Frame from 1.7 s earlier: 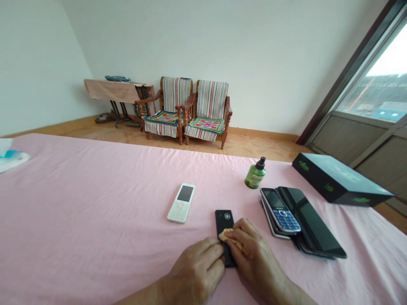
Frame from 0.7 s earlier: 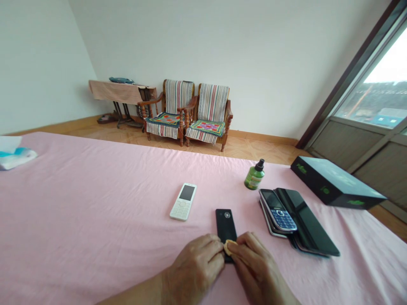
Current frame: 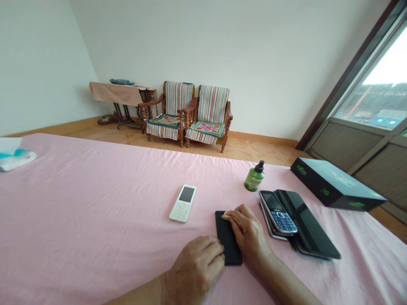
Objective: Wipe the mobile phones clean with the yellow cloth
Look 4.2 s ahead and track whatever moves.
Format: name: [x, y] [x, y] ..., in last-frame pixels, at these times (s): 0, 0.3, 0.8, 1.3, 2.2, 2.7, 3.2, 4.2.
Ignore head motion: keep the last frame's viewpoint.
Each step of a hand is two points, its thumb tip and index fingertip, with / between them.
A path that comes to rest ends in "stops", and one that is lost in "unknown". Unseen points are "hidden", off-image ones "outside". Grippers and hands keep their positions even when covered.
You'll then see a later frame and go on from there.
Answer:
yellow cloth: [226, 217] [228, 217] [226, 219] [226, 220] [234, 227] [228, 215] [226, 217] hidden
right hand: [232, 219]/[224, 222] [234, 219]/[225, 223] [233, 220]/[225, 225] [233, 221]/[226, 227] [235, 225]/[230, 231] [234, 218]/[226, 220] [231, 219]/[227, 228] [237, 220]/[228, 226]

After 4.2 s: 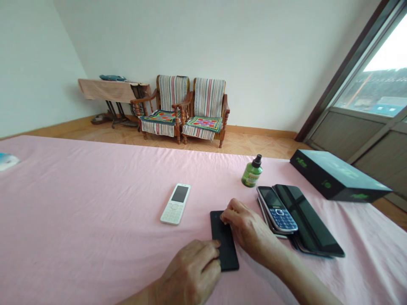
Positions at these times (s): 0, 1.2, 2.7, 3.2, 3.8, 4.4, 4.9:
yellow cloth: hidden [221, 220] [216, 217] [215, 214] [220, 236] [230, 230] [223, 214]
right hand: [232, 219]/[223, 227] [230, 219]/[222, 226] [222, 220]/[213, 224] [221, 213]/[211, 218] [225, 244]/[218, 257] [235, 235]/[223, 236] [228, 212]/[221, 216]

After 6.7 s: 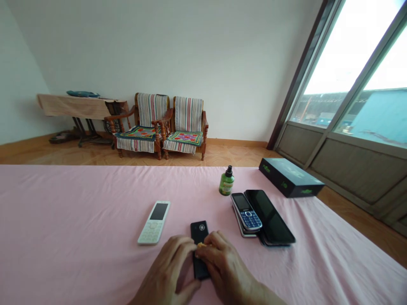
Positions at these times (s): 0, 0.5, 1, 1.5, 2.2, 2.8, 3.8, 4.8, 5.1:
yellow cloth: [200, 248] [201, 266] [199, 269] [197, 272] [205, 274] [225, 256] [212, 245] [199, 229] [200, 256]
left hand: [189, 279]/[199, 253] [197, 296]/[198, 238] [198, 297]/[198, 235] [197, 296]/[199, 238] [197, 290]/[202, 238] [198, 296]/[200, 239] [206, 297]/[207, 265] [201, 292]/[203, 281] [202, 290]/[200, 284]
right hand: [204, 257]/[195, 265] [207, 277]/[198, 286] [198, 250]/[188, 258] [205, 286]/[193, 301] [209, 287]/[199, 298] [234, 262]/[227, 271] [214, 249]/[208, 253] [203, 231]/[193, 237] [206, 262]/[195, 272]

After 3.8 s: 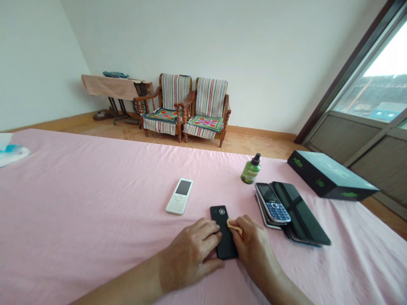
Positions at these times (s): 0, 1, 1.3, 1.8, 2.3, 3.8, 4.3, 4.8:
yellow cloth: [233, 225] [221, 209] [222, 232] [216, 210] [217, 220] [228, 220] [233, 257] [219, 236]
left hand: [226, 267]/[228, 241] [222, 261]/[224, 253] [223, 261]/[221, 255] [224, 262]/[223, 256] [225, 256]/[220, 263] [226, 263]/[226, 256] [225, 271]/[224, 211] [219, 262]/[224, 210]
right hand: [235, 229]/[228, 231] [224, 211]/[215, 214] [227, 238]/[216, 244] [222, 209]/[211, 211] [215, 232]/[211, 242] [234, 226]/[224, 229] [242, 264]/[230, 271] [222, 251]/[214, 259]

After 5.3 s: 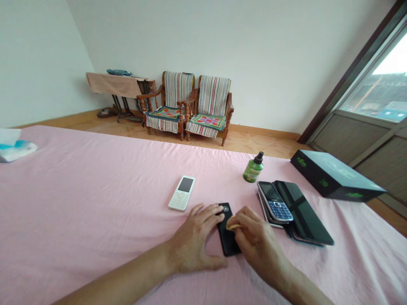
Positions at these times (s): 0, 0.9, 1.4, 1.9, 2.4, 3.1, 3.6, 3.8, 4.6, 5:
black keypad phone: [228, 230] [227, 229] [225, 228] [220, 231] [221, 233] [220, 232] [263, 200] [275, 200] stops
yellow cloth: [233, 225] [243, 242] [241, 237] [241, 225] [224, 209] [256, 249] [302, 249] [309, 248] [295, 245] [290, 248]
left hand: [227, 272]/[227, 219] [225, 265]/[225, 222] [222, 257]/[231, 221] [220, 257]/[218, 225] [218, 268]/[215, 194] [217, 269]/[223, 198] [272, 225]/[264, 170] [289, 227]/[275, 171] [224, 187]/[218, 161] [189, 198]/[183, 166]
right hand: [239, 229]/[230, 236] [243, 244]/[234, 249] [229, 216]/[227, 221] [235, 206]/[233, 207] [224, 208]/[217, 213] [255, 250]/[244, 252] [300, 244]/[292, 230] [305, 242]/[297, 228] [294, 242]/[286, 227] [289, 243]/[281, 230]

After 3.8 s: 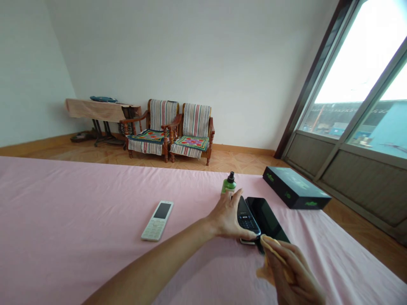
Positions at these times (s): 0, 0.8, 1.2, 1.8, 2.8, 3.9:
yellow cloth: [272, 261] [261, 260] [257, 265] [253, 269] [243, 264] [189, 243]
white keypad phone: [158, 220] [158, 220] [160, 220] [192, 258] [194, 276] [190, 277]
left hand: [258, 243]/[244, 189] [200, 210]/[195, 184] [166, 226]/[162, 192] [190, 276]/[181, 221] outside/[188, 236] outside/[192, 246]
right hand: [268, 256]/[263, 243] [260, 257]/[254, 244] [255, 260]/[251, 247] [250, 262]/[246, 251] [239, 267]/[232, 258] [193, 242]/[185, 250]

